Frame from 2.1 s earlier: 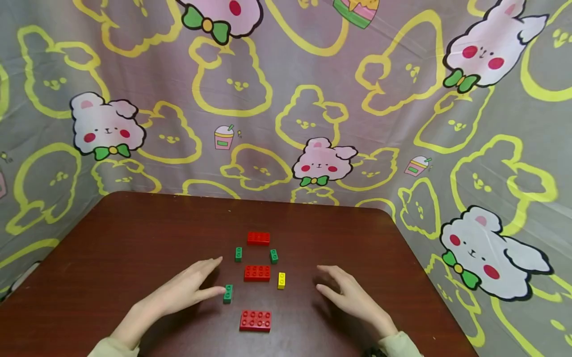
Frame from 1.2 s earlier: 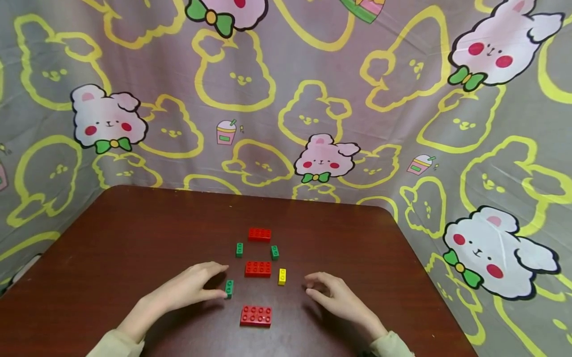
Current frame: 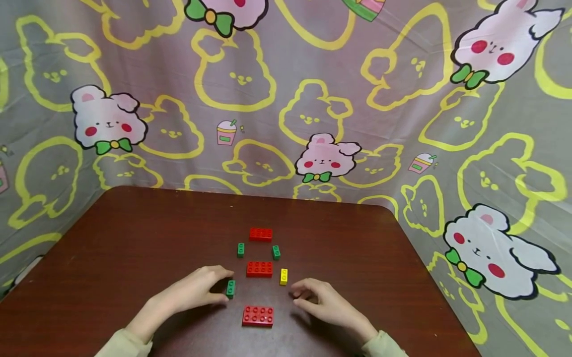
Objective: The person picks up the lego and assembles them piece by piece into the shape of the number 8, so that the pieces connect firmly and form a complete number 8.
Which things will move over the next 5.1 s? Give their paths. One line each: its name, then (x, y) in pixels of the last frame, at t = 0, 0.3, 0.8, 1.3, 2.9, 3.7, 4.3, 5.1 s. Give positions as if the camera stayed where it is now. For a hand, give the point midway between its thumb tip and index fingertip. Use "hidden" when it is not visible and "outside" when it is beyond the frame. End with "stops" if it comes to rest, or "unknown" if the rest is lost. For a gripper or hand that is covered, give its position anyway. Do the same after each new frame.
left hand: (231, 288) (232, 289) (232, 288) (233, 288) (233, 290) (232, 290) (233, 292) (241, 297)
right hand: (292, 297) (288, 299) (279, 306) (275, 312) (267, 319) unknown

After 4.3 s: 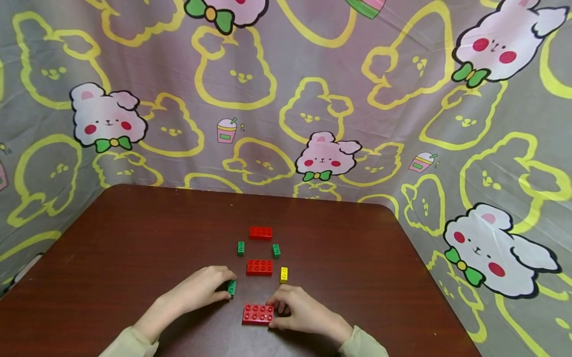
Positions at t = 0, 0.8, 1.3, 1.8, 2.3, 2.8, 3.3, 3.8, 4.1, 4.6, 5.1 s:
small green lego brick: (231, 288) (239, 294) (244, 300) (247, 305) stops
left hand: (233, 290) (241, 296) (245, 303) (247, 309) stops

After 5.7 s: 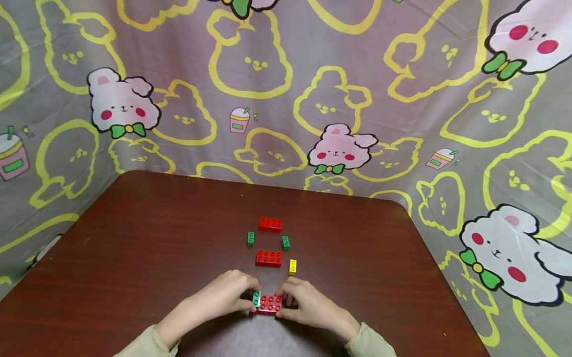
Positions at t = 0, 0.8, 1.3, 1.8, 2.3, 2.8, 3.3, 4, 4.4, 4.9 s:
right hand: (276, 310) (275, 310) (280, 301) (292, 279) (294, 273) stops

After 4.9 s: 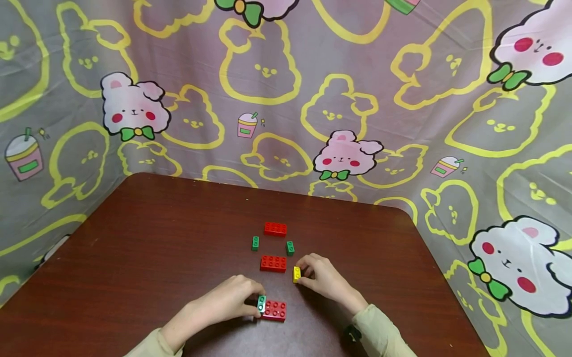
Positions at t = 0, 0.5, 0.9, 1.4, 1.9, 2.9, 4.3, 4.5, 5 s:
small yellow lego brick: (297, 274) (296, 274) (296, 274) (296, 279) (294, 284) (292, 293) (289, 299) (287, 301) (286, 305)
right hand: (296, 276) (296, 276) (296, 277) (296, 282) (294, 287) (292, 296) (288, 302) (287, 304) (286, 307)

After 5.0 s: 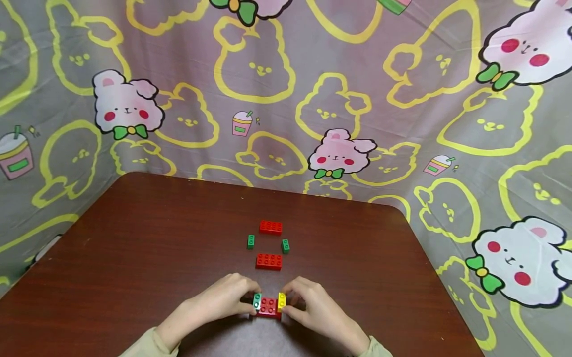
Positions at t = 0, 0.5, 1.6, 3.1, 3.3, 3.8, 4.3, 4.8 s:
left hand: (258, 306) (258, 307) (258, 306) (255, 298) (254, 287) (255, 270) (258, 263) (259, 263)

